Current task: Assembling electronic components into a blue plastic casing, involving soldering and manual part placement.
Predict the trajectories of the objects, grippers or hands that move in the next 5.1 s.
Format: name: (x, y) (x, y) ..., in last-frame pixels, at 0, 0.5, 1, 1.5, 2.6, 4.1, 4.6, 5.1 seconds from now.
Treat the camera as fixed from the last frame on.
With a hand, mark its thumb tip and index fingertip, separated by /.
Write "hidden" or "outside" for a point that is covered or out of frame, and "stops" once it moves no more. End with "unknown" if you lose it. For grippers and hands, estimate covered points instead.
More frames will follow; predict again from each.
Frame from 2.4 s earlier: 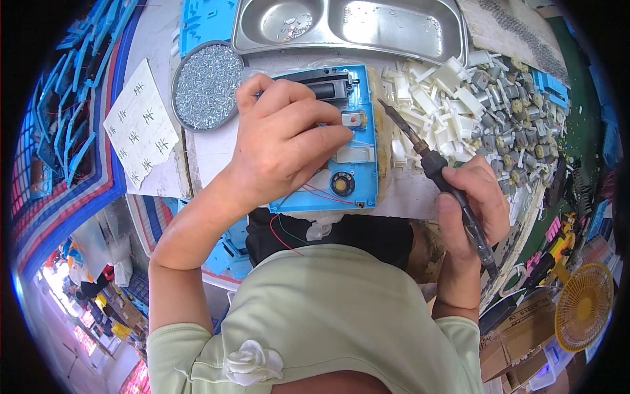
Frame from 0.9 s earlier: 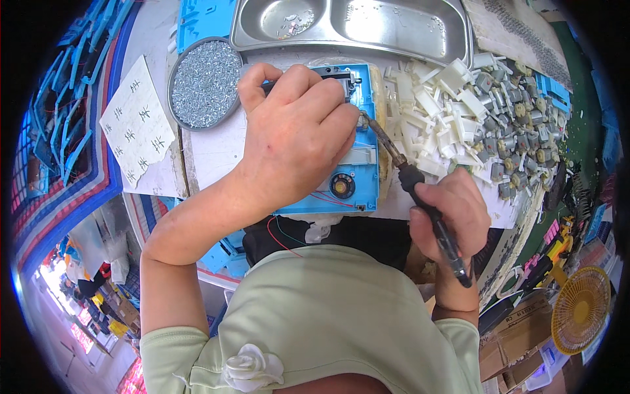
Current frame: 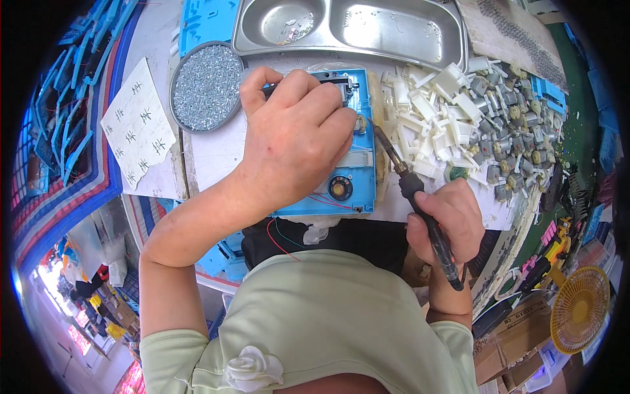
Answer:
black-handled soldering iron: (414, 191) (424, 192) (429, 189) (436, 162) (438, 155) (384, 182) (395, 181) (403, 181)
left hand: (336, 124)/(347, 120) (337, 124)/(348, 119) (278, 127)/(283, 105) (283, 121)/(290, 104) (306, 120)/(301, 115) (306, 120)/(301, 114) (287, 130)/(293, 114) (299, 129)/(297, 114)
right hand: (409, 207)/(419, 192) (418, 207)/(427, 193) (421, 205)/(435, 189) (413, 192)/(436, 161) (409, 178)/(432, 154) (381, 192)/(372, 181) (388, 191)/(386, 180) (396, 191)/(399, 177)

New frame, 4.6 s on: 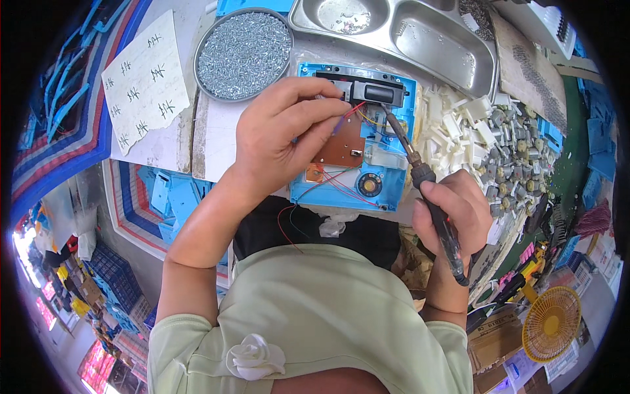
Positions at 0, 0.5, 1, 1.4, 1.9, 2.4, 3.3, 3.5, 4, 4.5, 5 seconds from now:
black-handled soldering iron: (427, 187) (434, 188) (428, 188) (418, 181) (414, 176) (415, 175) (422, 186) (430, 193) (433, 200) (460, 202) (475, 209)
left hand: (329, 118)/(344, 104) (342, 119)/(348, 104) (345, 114)/(342, 111) (344, 115)/(341, 111) (344, 117)/(341, 111) (345, 117)/(344, 112) (343, 113)/(344, 110) (342, 113)/(343, 110) (342, 110)/(339, 107) (361, 139)/(370, 128) (371, 147)/(391, 141)
right hand: (415, 194)/(425, 185) (422, 196)/(436, 184) (416, 196)/(428, 186) (407, 188)/(413, 177) (404, 183)/(409, 170) (405, 181)/(411, 168) (411, 194)/(419, 180) (419, 200)/(428, 189) (422, 207)/(435, 197) (447, 210)/(465, 199) (459, 217)/(482, 207)

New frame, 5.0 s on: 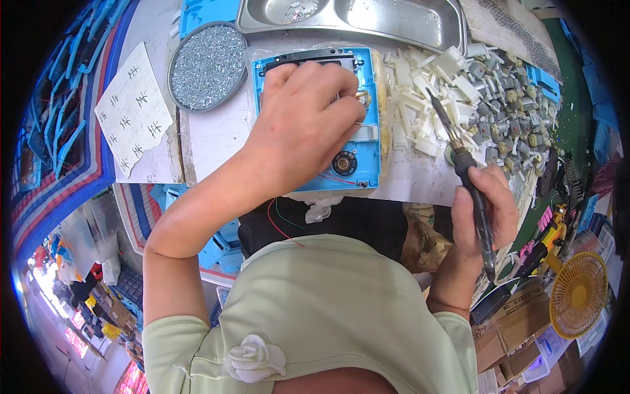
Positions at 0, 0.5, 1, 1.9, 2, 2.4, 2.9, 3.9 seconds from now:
black-handled soldering iron: (467, 171) (378, 145) (390, 159) (393, 192) (387, 192) (363, 206) (391, 207) (379, 214)
left hand: (341, 125)/(356, 114) (330, 129)/(335, 119) (336, 142)/(341, 135) (329, 151)/(334, 144) (329, 151)/(334, 144) (330, 151)/(333, 144) (329, 153)/(335, 146) (331, 155)/(334, 150)
right hand: (451, 184)/(472, 167) (370, 176)/(386, 135) (385, 184)/(403, 151) (415, 205)/(417, 182) (412, 207)/(413, 185) (402, 219)/(407, 199) (420, 216)/(428, 194) (402, 223)/(395, 209)

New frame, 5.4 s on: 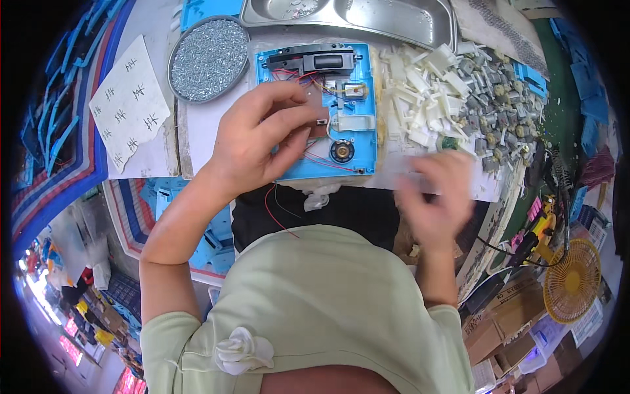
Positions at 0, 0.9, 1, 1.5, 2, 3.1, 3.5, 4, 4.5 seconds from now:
left hand: (298, 130)/(316, 112) (337, 113)/(350, 85) (336, 114)/(349, 86) (334, 112)/(349, 87) (335, 116)/(347, 94) (337, 96)/(344, 83) (324, 103)/(340, 87) (302, 123)/(322, 106) (316, 96)/(332, 84)
right hand: (396, 177)/(412, 161) (366, 92)/(387, 96) (366, 94)/(386, 97) (375, 88)/(390, 96) (371, 95)/(382, 90) (369, 97)/(373, 91) (562, 59)/(563, 56) (552, 45)/(554, 42) (579, 98)/(579, 96)

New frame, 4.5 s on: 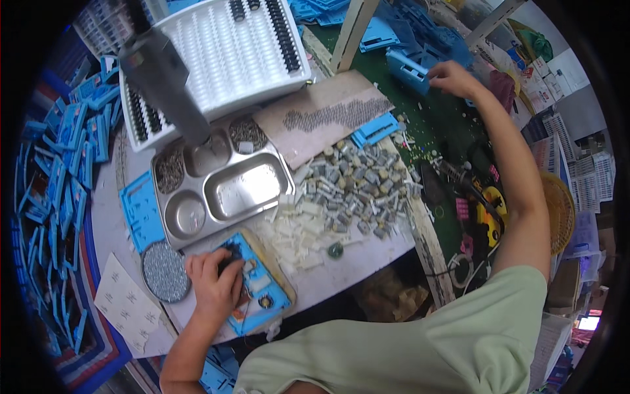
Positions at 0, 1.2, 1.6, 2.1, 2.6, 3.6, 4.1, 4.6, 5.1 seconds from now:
blue plastic casing cover: (408, 72) (229, 281) (237, 285) stops
left hand: (236, 273)/(238, 265) (230, 295)/(185, 268) (236, 298)/(197, 268) (239, 309)/(206, 286) (237, 311)/(216, 290) (198, 278)/(196, 282) (209, 279)/(198, 290) (178, 281)/(171, 295) (178, 272)/(170, 281)
right hand: (432, 82)/(432, 79) (285, 284)/(280, 252) (295, 292)/(289, 266) (291, 290)/(277, 260) (289, 289)/(278, 257) (167, 251)/(168, 242) (242, 224)/(242, 220) stops

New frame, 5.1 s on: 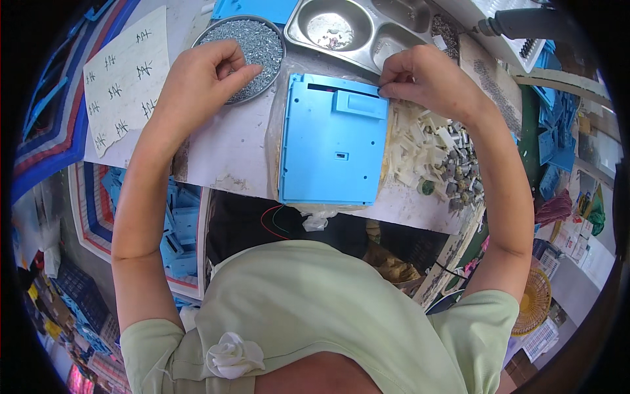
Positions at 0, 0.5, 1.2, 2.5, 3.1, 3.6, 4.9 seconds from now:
grey electric screwdriver: (532, 23) (532, 23) (532, 23) hidden hidden hidden (494, 268)
left hand: (250, 71)/(228, 75) (237, 64)/(226, 62) (207, 97)/(196, 105) (248, 143)/(245, 140) (249, 158)/(246, 154) (333, 183)/(337, 174) (225, 31)/(220, 25)
right hand: (390, 87)/(388, 80) (409, 56)/(408, 53) (220, 48)/(217, 49) (367, 155)/(388, 152) (362, 187)/(387, 157) unknown

